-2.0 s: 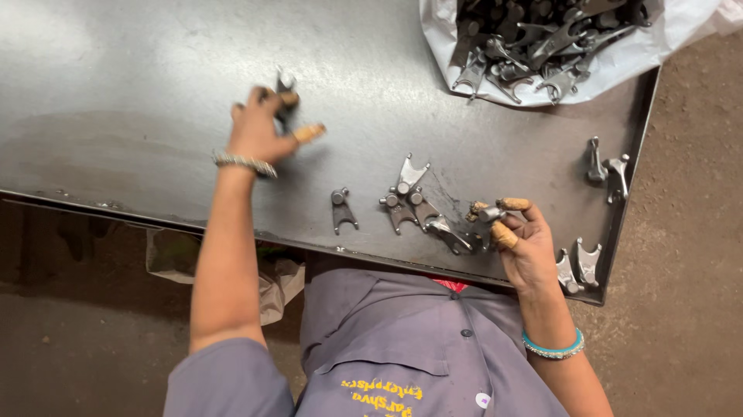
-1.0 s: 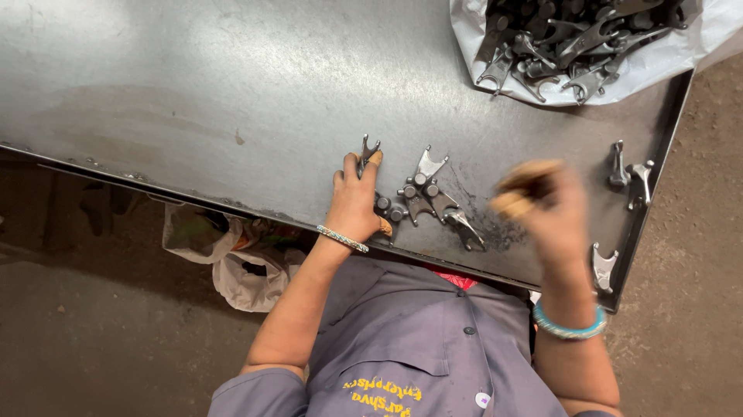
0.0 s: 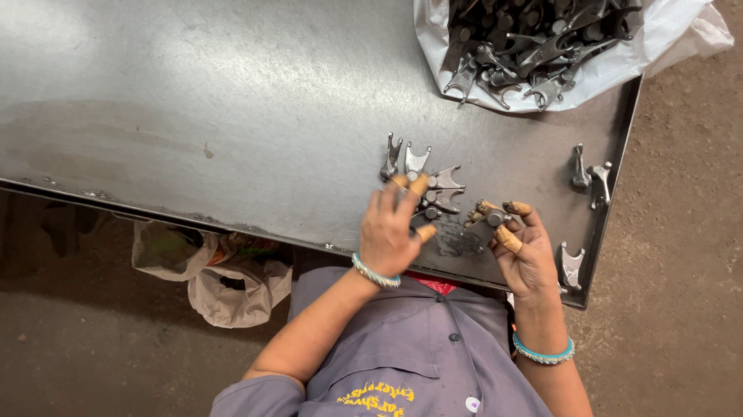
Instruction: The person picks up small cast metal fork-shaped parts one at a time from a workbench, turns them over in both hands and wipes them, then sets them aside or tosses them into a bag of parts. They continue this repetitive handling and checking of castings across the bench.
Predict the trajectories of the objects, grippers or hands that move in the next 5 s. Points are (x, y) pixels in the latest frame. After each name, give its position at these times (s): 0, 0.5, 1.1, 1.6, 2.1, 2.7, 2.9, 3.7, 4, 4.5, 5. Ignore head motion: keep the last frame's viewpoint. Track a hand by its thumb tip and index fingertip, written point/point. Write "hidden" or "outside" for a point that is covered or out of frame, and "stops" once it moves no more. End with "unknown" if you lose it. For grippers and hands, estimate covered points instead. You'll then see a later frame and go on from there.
cast metal fork: (425, 213) (397, 196) stops
cast metal fork: (445, 200) (445, 200) (445, 200) (445, 200) (445, 200) (445, 200) (445, 200) (445, 200) (389, 240) (386, 241) (403, 235)
cast metal fork: (493, 220) (466, 231) (445, 249) (418, 218) (427, 227) (462, 235) (458, 236) (402, 225) (233, 234) (195, 326) hidden
left hand: (433, 234)/(422, 178) (445, 235)/(442, 217) (412, 216)/(411, 208) (422, 232)/(401, 184) (413, 235)/(398, 189) (437, 245)/(430, 203) (436, 244)/(429, 211) (371, 233)/(362, 198) (200, 248)/(180, 228) (179, 328)/(169, 327) (138, 319)/(129, 330)
right hand: (505, 231)/(512, 206) (491, 230)/(488, 207) (458, 254)/(458, 249) (449, 214)/(440, 192) (434, 244)/(445, 206) (486, 235)/(490, 206) (485, 240)/(485, 210) (429, 238)/(429, 219) (398, 253)/(395, 215) (396, 252)/(403, 228) (403, 250)/(426, 225)

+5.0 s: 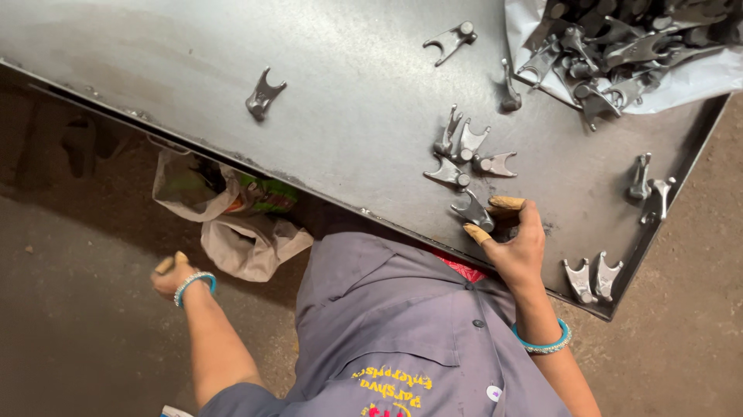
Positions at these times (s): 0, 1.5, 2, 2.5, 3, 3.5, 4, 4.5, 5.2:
cast metal fork: (447, 174) (459, 199) (493, 218) hidden hidden hidden hidden hidden hidden
cast metal fork: (496, 164) (496, 164) (496, 164) (499, 166) (511, 189) (500, 206) (508, 127) (586, 117) hidden
cast metal fork: (265, 95) (444, 121) (453, 128) (458, 131) (453, 124) stops
cast metal fork: (509, 88) (509, 88) (509, 88) (509, 88) (509, 88) (509, 88) (509, 88) (509, 88) (509, 113)
left hand: (179, 250)/(169, 258) (440, 166)/(447, 105) (445, 173)/(451, 116) (447, 173)/(454, 118) (445, 173)/(449, 117) (441, 173)/(443, 122) (445, 171)/(449, 115) (443, 170)/(443, 117) (525, 11)/outside
right hand: (470, 226)/(500, 204) (471, 214)/(488, 206) (530, 216)/(515, 214) (518, 175)/(541, 140) (513, 201)/(534, 179) (519, 193)/(509, 175) (515, 157)/(538, 110) (574, 127)/(584, 112) (519, 125)/(527, 112)

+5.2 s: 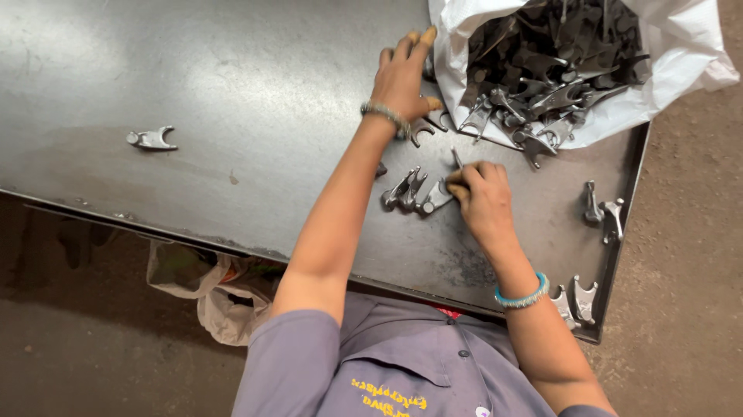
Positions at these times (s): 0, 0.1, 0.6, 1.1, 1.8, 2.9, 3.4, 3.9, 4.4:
cast metal fork: (437, 197) (437, 197) (437, 197) (437, 197) (437, 197) (437, 197) (443, 262) (445, 279) (451, 284)
cast metal fork: (434, 118) (434, 118) (427, 150) (434, 204) (431, 209) (430, 219) stops
cast metal fork: (460, 164) (463, 176) (485, 242) (475, 263) (466, 266) (464, 282) (177, 255) hidden hidden
cast metal fork: (416, 130) (416, 130) (425, 187) (434, 236) (430, 241) hidden hidden (437, 246) (437, 246)
cast metal fork: (428, 70) (429, 71) (399, 154) (372, 228) (371, 231) (383, 234) stops
left hand: (439, 109)/(434, 26) (442, 102)/(440, 9) (438, 179)/(439, 140) (446, 237)/(444, 206) (441, 244)/(442, 216) (442, 296)/(438, 281) (166, 269)/(157, 276) (132, 290)/(98, 286) (343, 234)/(338, 219)
right hand: (451, 188)/(454, 179) (458, 204)/(466, 196) (515, 256)/(496, 241) (501, 288)/(492, 273) (482, 296)/(491, 269) (489, 287)/(463, 287) (427, 292)/(439, 261) (451, 291)/(470, 268) (457, 295)/(484, 275)

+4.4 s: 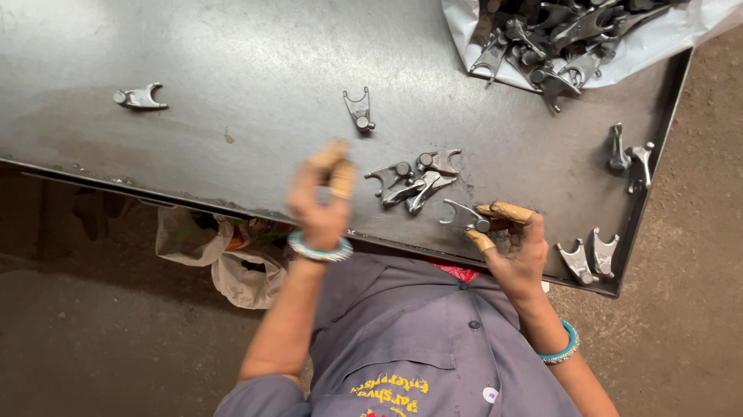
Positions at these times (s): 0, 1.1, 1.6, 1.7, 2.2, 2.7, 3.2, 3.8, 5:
cast metal fork: (464, 217) (486, 214) (593, 37) hidden hidden hidden hidden hidden hidden
cast metal fork: (440, 161) (440, 161) (440, 161) (440, 161) (485, 185) (518, 212) (509, 218) (558, 116) hidden
cast metal fork: (440, 181) (440, 181) (440, 181) (440, 181) (440, 181) (440, 181) (440, 181) (440, 181) (513, 183)
cast metal fork: (389, 176) (389, 176) (403, 172) (453, 167) stops
left hand: (345, 164)/(339, 146) (457, 203)/(460, 204) (425, 204)/(394, 167) (425, 212)/(391, 149) (437, 213)/(414, 151) (458, 214)/(445, 154) (457, 214)/(444, 156) (457, 213)/(448, 154) (445, 214)/(444, 156)
right hand: (471, 232)/(501, 207) (510, 216)/(498, 215) (559, 127)/(573, 91) (493, 138)/(507, 104) (488, 195)/(489, 173) (546, 212)/(541, 187) (536, 213)/(523, 188) (574, 162)/(593, 120) (502, 196)/(523, 173)

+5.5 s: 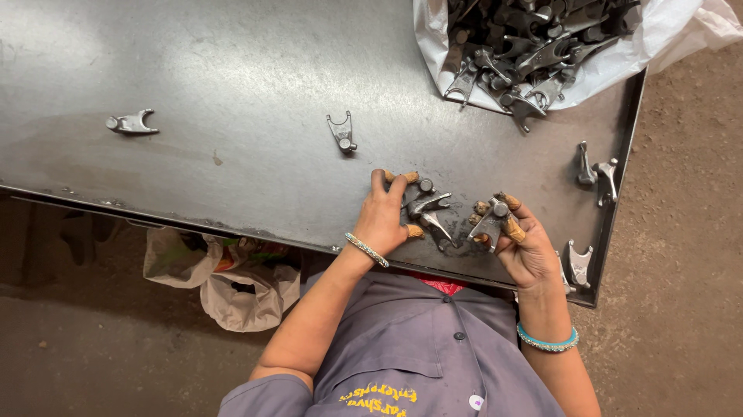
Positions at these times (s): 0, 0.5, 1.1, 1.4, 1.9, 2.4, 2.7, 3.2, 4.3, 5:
cast metal fork: (437, 228) (437, 228) (472, 217) (463, 215) (459, 222) (455, 219) (443, 212) hidden hidden hidden
cast metal fork: (428, 204) (428, 204) (428, 204) (428, 204) (428, 204) (428, 204) (428, 204) (428, 204) (461, 214) (484, 211)
cast metal fork: (131, 123) (131, 123) (131, 123) (131, 123) (131, 123) (131, 123) (131, 123) (222, 158) (343, 113) (392, 149)
cast metal fork: (341, 132) (341, 132) (341, 132) (341, 132) (341, 132) (341, 132) (341, 132) (341, 132) (362, 135) (423, 179)
cast metal fork: (489, 224) (541, 116) hidden hidden hidden hidden hidden hidden hidden hidden
cast metal fork: (418, 189) (418, 189) (418, 189) (418, 189) (418, 189) (418, 189) (418, 189) (418, 189) (418, 189) (439, 185)
cast metal fork: hidden hidden (305, 155) (305, 155) (305, 155) (305, 155) (305, 155) (305, 155) (355, 170) (421, 222)
cast metal fork: hidden hidden (326, 80) (326, 80) (326, 80) (326, 80) (326, 80) (326, 80) (358, 87) (416, 149)
left hand: (416, 229)/(412, 176) (405, 225)/(405, 177) (419, 225)/(411, 173) (409, 223)/(405, 171) (445, 235)/(432, 199) (433, 229)/(422, 195) (415, 221)/(404, 182) (271, 166)/(184, 113) (344, 155)/(348, 77) (411, 203)/(412, 130)
right hand: (510, 220)/(502, 199) (540, 166)/(558, 138) (481, 220)/(494, 204) (458, 221)/(465, 204) (490, 224)/(494, 197) (477, 222)/(472, 198) (464, 221)/(456, 214) (544, 149)/(564, 121) (473, 233)/(478, 211) (513, 218)/(492, 207)

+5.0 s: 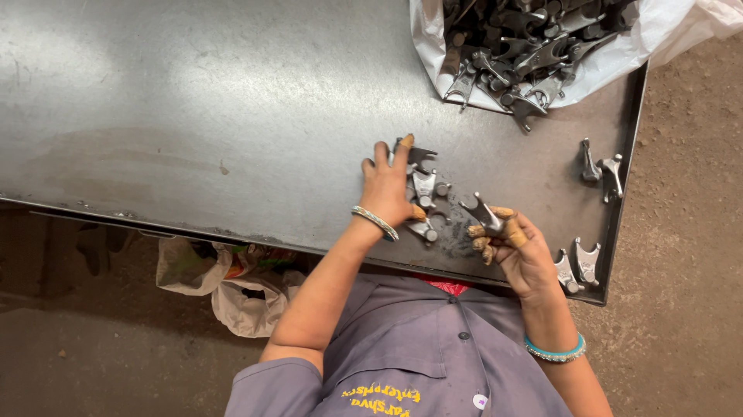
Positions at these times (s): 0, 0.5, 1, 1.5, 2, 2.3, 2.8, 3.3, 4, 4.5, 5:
cast metal fork: (485, 215) (451, 231) (308, 217) (140, 272) hidden hidden hidden hidden hidden hidden hidden
cast metal fork: (387, 154) (423, 180) stops
cast metal fork: (424, 185) (454, 200) (454, 200) (454, 200) (454, 200) (454, 200) (454, 200) (458, 197) (496, 207) (586, 12) hidden
cast metal fork: (439, 191) (472, 206) (459, 223) (465, 230) (466, 233) (485, 234) (466, 250) hidden hidden hidden hidden
cast metal fork: (423, 228) (431, 231) (440, 234) stops
cast metal fork: (416, 155) (440, 163) (440, 163) (440, 163) (440, 163) (440, 163) (440, 163) (440, 163) (440, 163) (440, 163) (458, 183)
left hand: (411, 209)/(410, 137) (443, 239)/(431, 208) (299, 222)/(286, 208) (129, 269)/(112, 284) (148, 255)/(131, 261) (131, 217)/(115, 217) (275, 167)/(248, 149) (432, 202)/(440, 140) (440, 217)/(448, 168) (432, 217)/(434, 167) (405, 66)/(394, 3)
right hand: (514, 223)/(493, 212) (462, 250)/(480, 224) (469, 226)/(483, 202) (467, 230)/(479, 207) (469, 245)/(481, 219) (492, 246)/(503, 228) (475, 253)/(473, 246) (441, 217)/(467, 197) (525, 211)/(508, 209) (557, 120)/(558, 111) (456, 202)/(450, 183)

